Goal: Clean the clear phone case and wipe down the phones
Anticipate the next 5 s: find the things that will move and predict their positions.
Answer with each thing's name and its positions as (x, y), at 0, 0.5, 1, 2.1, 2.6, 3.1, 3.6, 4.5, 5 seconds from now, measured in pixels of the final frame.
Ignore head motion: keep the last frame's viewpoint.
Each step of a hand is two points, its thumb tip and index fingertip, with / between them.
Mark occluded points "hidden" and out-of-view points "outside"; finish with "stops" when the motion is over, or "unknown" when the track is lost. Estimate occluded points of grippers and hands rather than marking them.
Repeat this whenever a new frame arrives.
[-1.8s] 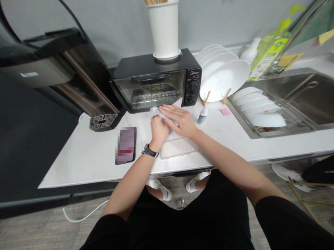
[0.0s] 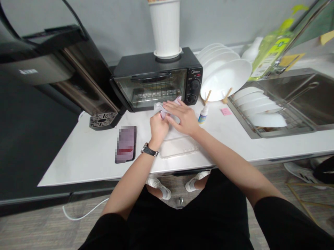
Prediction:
white cleaning wipe: (158, 107) (178, 106) (159, 110) (156, 111) (178, 105) (158, 108) (180, 106) (165, 110) (156, 113)
left hand: (168, 114)/(168, 122) (171, 112)/(172, 118) (169, 118)/(170, 123) (169, 115)/(169, 122) (171, 111)/(172, 117) (167, 114)/(168, 121) (172, 112)/(173, 117) (171, 112)/(172, 115) (168, 117)/(168, 123)
right hand: (165, 117)/(159, 107) (173, 103)/(172, 96) (165, 119)/(157, 110) (165, 119)/(157, 109) (173, 104)/(174, 94) (167, 116)/(160, 106) (176, 101)/(175, 95) (178, 101)/(174, 95) (165, 119)/(157, 108)

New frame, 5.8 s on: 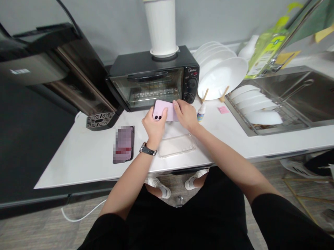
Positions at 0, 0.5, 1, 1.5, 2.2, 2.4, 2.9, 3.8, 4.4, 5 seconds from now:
lilac smartphone: (167, 111) (164, 111) (163, 114) (166, 112) (166, 113) (164, 117) (167, 113) (164, 116) (168, 113) (163, 117)
left hand: (164, 109)/(160, 115) (169, 109)/(165, 113) (162, 113)/(161, 116) (169, 109)/(163, 112) (168, 111)/(164, 112) (165, 113)/(164, 114) (170, 109)/(165, 113) (167, 112)/(165, 113) (171, 110)/(166, 113) (163, 111)/(163, 116)
right hand: (173, 102)/(172, 109) (171, 106)/(161, 103) (164, 118)/(153, 114) (173, 104)/(165, 96) (171, 108)/(161, 98) (165, 115)/(153, 108) (175, 107)/(164, 97) (169, 113)/(155, 106) (175, 107)/(166, 96) (163, 120)/(150, 115)

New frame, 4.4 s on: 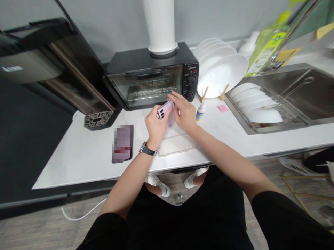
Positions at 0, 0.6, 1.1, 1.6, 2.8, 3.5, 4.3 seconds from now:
white cleaning wipe: hidden (158, 101) (165, 105) (163, 105) (160, 108) (160, 108) (156, 112)
left hand: (170, 108)/(165, 112) (162, 110)/(162, 115) (166, 109)/(163, 114) (166, 109)/(163, 113) stops
right hand: (175, 105)/(165, 94) (163, 119)/(149, 114) (168, 106)/(161, 102) (166, 110)/(157, 101) (164, 112)/(154, 104) (165, 112)/(155, 105) (163, 115)/(151, 107)

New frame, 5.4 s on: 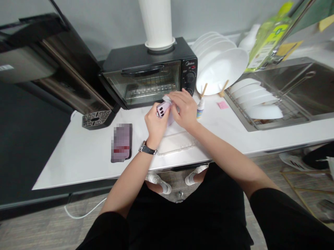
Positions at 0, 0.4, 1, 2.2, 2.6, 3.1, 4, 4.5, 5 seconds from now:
lilac smartphone: (165, 110) (161, 114) (160, 116) (164, 113) (167, 117) (152, 110) (147, 111) (158, 112) (154, 111)
white cleaning wipe: (167, 99) (154, 110) (153, 111) (173, 103) (164, 106) (158, 116) (152, 113) (162, 98) (149, 115)
left hand: (168, 108)/(164, 110) (164, 110)/(163, 114) (162, 111)/(163, 115) (160, 100)/(166, 101) (159, 106)/(167, 100) (139, 106)/(153, 96) (135, 106)/(148, 97) (148, 102)/(161, 96) (143, 107)/(156, 98)
right hand: (168, 104)/(160, 96) (160, 114)/(148, 107) (160, 114)/(147, 107) (173, 94)/(171, 92) (167, 108)/(161, 106) (157, 121)/(152, 124) (157, 121)/(149, 117) (158, 116)/(158, 98) (153, 130)/(144, 121)

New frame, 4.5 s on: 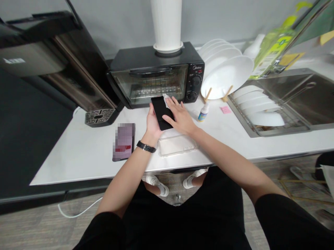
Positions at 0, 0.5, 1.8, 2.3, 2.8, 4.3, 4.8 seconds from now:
lilac smartphone: (162, 113) (158, 112) hidden (154, 112) (170, 122) (162, 114) (153, 113)
white cleaning wipe: (167, 100) (154, 116) (167, 103) (154, 121) (165, 106) (166, 104) (153, 122)
left hand: (153, 103)/(166, 98) (147, 107)/(161, 99) unknown
right hand: (161, 117)/(162, 99) (156, 130)/(148, 121) (163, 113)/(160, 102) (158, 128)/(151, 125) (161, 119)/(157, 103) (161, 117)/(159, 102) (158, 129)/(150, 126)

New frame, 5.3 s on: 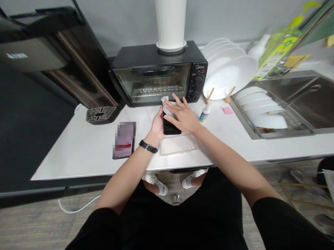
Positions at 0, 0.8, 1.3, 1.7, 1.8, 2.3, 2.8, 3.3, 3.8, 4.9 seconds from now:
lilac smartphone: (171, 121) (173, 121) (153, 111) (159, 114) (161, 115) (170, 120) (150, 109) (160, 112) (150, 131) (181, 141)
white cleaning wipe: (166, 106) (168, 107) (161, 110) (163, 111) (161, 121) (167, 107) (156, 112) (155, 116) (167, 112) (177, 111)
clear phone case: (178, 144) (178, 144) (178, 144) (178, 144) (178, 144) (178, 144) (178, 144) (178, 144) (178, 144) (196, 140)
left hand: (164, 105)/(173, 100) (166, 107)/(178, 105) (144, 103)/(159, 96) unknown
right hand: (162, 118)/(159, 103) (163, 116)/(161, 101) (162, 119)/(156, 113) (161, 122)/(156, 108) (160, 126)/(152, 116) (163, 119)/(160, 102) (160, 123)/(152, 116) (161, 127)/(151, 123) (169, 117)/(163, 108) (191, 152)/(191, 126)

